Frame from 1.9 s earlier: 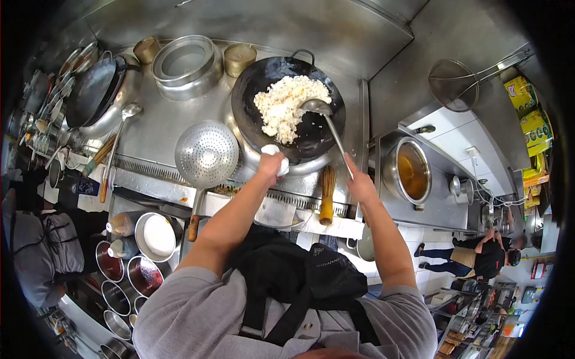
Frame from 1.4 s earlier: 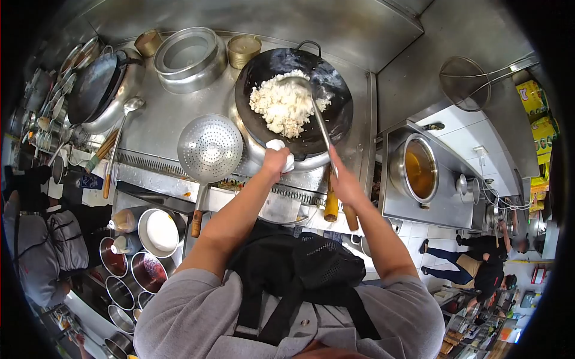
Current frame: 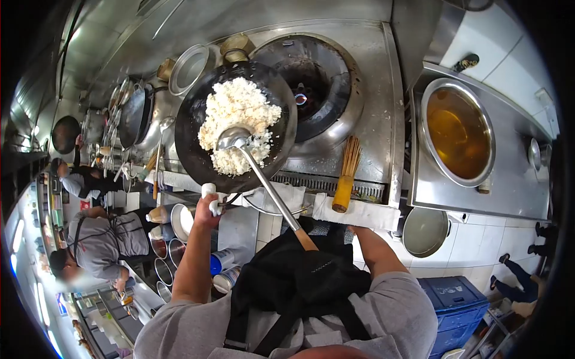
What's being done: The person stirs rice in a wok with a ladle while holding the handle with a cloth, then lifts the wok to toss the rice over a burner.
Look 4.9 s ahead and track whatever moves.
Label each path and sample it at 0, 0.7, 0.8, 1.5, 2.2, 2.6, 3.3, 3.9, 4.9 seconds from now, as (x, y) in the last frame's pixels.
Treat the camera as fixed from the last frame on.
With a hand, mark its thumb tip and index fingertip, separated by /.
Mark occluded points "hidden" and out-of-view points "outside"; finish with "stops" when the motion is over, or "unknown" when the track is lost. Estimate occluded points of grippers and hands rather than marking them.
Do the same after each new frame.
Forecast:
black wok: (235, 127) (240, 125) (240, 125) (240, 123) (239, 126) (237, 123) (212, 103) (186, 128) (188, 124)
steel ladle with wooden handle: (268, 187) (268, 185) (267, 185) (266, 182) (266, 184) (268, 182) (249, 139) (179, 92) (205, 82)
white cloth: (210, 196) (213, 197) (213, 198) (214, 196) (213, 198) (209, 195) (244, 143) (236, 159) (237, 161)
white rice: (237, 121) (241, 121) (241, 121) (241, 119) (239, 121) (238, 120) (247, 96) (179, 140) (209, 115)
left hand: (214, 193)/(218, 190) (218, 193)/(222, 193) (217, 193)/(221, 193) (217, 191)/(221, 190) (216, 193)/(220, 193) (214, 190)/(217, 189) (246, 136)/(249, 135) (239, 155)/(243, 154) (240, 159)/(244, 158)
right hand: (340, 215)/(343, 213) (333, 211)/(336, 209) (334, 211)/(336, 209) (338, 213)/(340, 211) (337, 213)/(339, 210) (341, 223)/(341, 218) (259, 187)/(261, 169) (141, 20)/(143, 18) (178, 34)/(190, 35)

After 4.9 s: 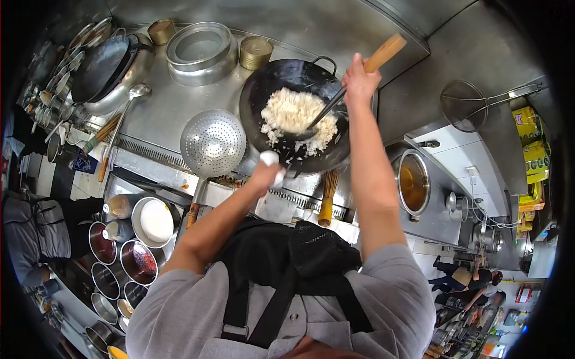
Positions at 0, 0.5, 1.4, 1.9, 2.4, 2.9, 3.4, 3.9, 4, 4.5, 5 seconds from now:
black wok: (296, 117) (301, 102) (312, 105) (312, 105) (318, 105) (311, 101) (308, 102) (306, 106) (305, 106) (307, 107) (309, 109)
steel ladle with wooden handle: (338, 97) (336, 85) (346, 83) (344, 101) (387, 95) (338, 86) (359, 66) (335, 77) (351, 76) (331, 97) (377, 109)
white cloth: (272, 165) (272, 159) (218, 205) (241, 181) (280, 155) (276, 149) (276, 149) (276, 150) stops
white rice: (297, 117) (303, 104) (316, 103) (314, 106) (322, 100) (313, 100) (313, 102) (310, 112) stops
left hand: (280, 165)/(280, 165) (278, 150)/(278, 153) (227, 204)/(221, 196) (251, 178)/(246, 175) (285, 140)/(287, 149) (282, 147)/(275, 143) (281, 147)/(274, 144) (281, 148)/(273, 145) (280, 147)/(272, 144) (285, 148)/(275, 146) (289, 147)/(287, 149)
right hand: (354, 51)/(359, 60) (344, 43)/(348, 50) (342, 45)/(346, 59) (348, 73)/(348, 82) (413, 60)/(408, 70) (339, 61)/(344, 71) (363, 32)/(366, 42) (336, 39)/(342, 54) (361, 47)/(363, 65) (327, 79)/(334, 90) (402, 73)/(402, 83)

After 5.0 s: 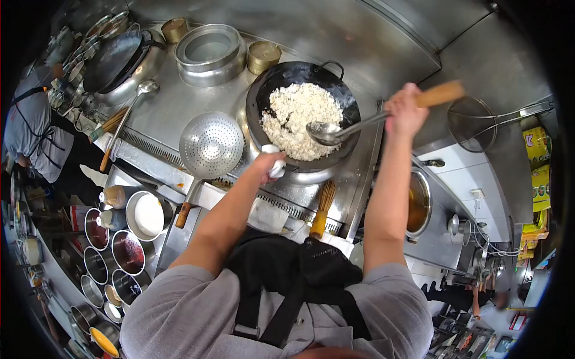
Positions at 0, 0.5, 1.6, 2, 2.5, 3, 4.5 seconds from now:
black wok: (303, 117) (297, 129) (294, 116) (296, 113) (304, 113) stops
steel ladle with wooden handle: (373, 119) (345, 115) (348, 105) (320, 103) (357, 98) (361, 108) (356, 86)
white rice: (302, 120) (290, 146) (289, 123) (292, 114) (305, 109) (305, 106) (306, 115)
left hand: (284, 155)/(282, 157) (283, 167)/(283, 168) (282, 157)/(283, 159) stops
right hand: (402, 81)/(402, 93) (373, 62)/(371, 75) (373, 62)/(376, 69) (332, 71)/(336, 82) (374, 57)/(373, 71) (385, 80)/(381, 90) (371, 61)/(369, 69)

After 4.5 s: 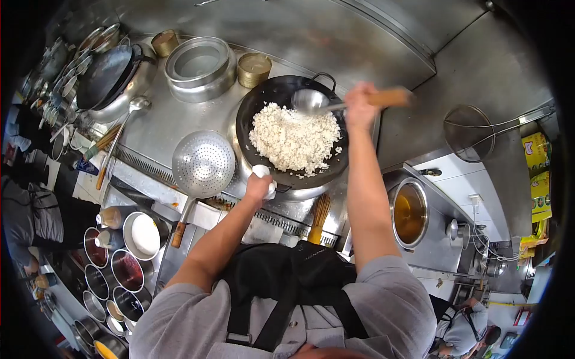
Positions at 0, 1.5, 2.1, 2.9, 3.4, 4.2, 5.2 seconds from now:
steel ladle with wooden handle: (346, 105) (324, 124) (313, 113) (316, 127) (353, 146) (325, 114) (321, 119)
white rice: (294, 137) (284, 153) (286, 152) (293, 141) (292, 137) (291, 133) (292, 137)
right hand: (361, 77)/(359, 85) (322, 86)/(327, 107) (309, 86)/(311, 101) (322, 90)/(327, 105) (371, 104)/(368, 113) (332, 85)/(334, 93) (328, 90)/(332, 101)

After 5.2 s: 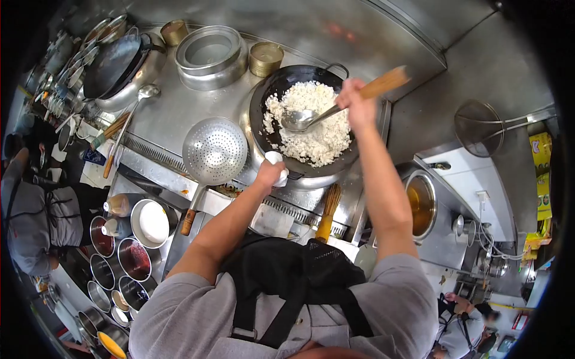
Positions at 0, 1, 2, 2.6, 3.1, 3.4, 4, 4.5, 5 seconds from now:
black wok: (305, 121) (313, 121) (307, 120) (298, 135) (280, 164) (280, 158) (294, 137) (307, 128) (307, 128)
steel ladle with wooden handle: (339, 107) (378, 104) (344, 89) (347, 121) (397, 134) (376, 110) (378, 91) (350, 96) (353, 114)
white cloth: (277, 165) (279, 168) (279, 166) (272, 182) (262, 198) (249, 216) (268, 177) (230, 195) (232, 201)
white rice: (309, 124) (312, 118) (310, 126) (297, 137) (270, 165) (300, 118) (298, 128) (303, 125) (304, 127)
left hand: (282, 164)/(282, 165) (288, 166)/(287, 168) (286, 163)/(285, 166) (279, 181)/(281, 180) (276, 192)/(277, 195) (259, 215)/(257, 205) (278, 174)/(278, 177) (235, 200)/(232, 184) (244, 204)/(237, 184)
right hand: (346, 79)/(349, 90) (395, 65)/(396, 75) (345, 52)/(349, 70) (366, 84)/(366, 93) (462, 60)/(456, 88) (416, 59)/(411, 69) (412, 26)/(419, 38) (358, 55)/(362, 64) (351, 60)/(354, 80)

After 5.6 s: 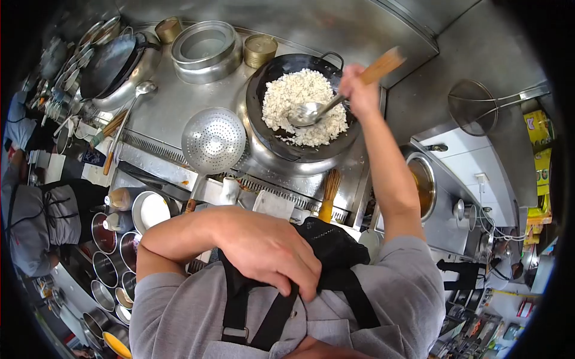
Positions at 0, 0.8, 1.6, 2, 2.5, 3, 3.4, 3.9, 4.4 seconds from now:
black wok: (303, 109) (303, 109) (303, 109) (303, 109) (303, 107) (302, 97) stops
steel ladle with wooden handle: (340, 99) (362, 102) (367, 101) (394, 104) (345, 95) (342, 75) (341, 74) (313, 103) (356, 73)
white cloth: (230, 191) (230, 191) (229, 190) (235, 162) (278, 152) (271, 144) stops
white rice: (304, 106) (304, 101) (299, 108) (301, 105) (304, 102) (301, 92) (303, 91) (302, 96) (312, 96)
left hand: (291, 301)/(301, 300) (218, 250)/(231, 237) (232, 196)/(226, 178) (238, 154)/(239, 153) (288, 148)/(288, 152) (278, 143)/(268, 139) (277, 140)/(267, 137) (276, 143)/(266, 140) (278, 144)/(265, 142)
right hand: (344, 66)/(348, 73) (366, 72)/(367, 86) (367, 58)/(370, 70) (432, 65)/(430, 78) (368, 67)/(364, 78) (351, 42)/(353, 50) (333, 46)/(340, 61) (316, 86)/(324, 99) (374, 44)/(377, 60)

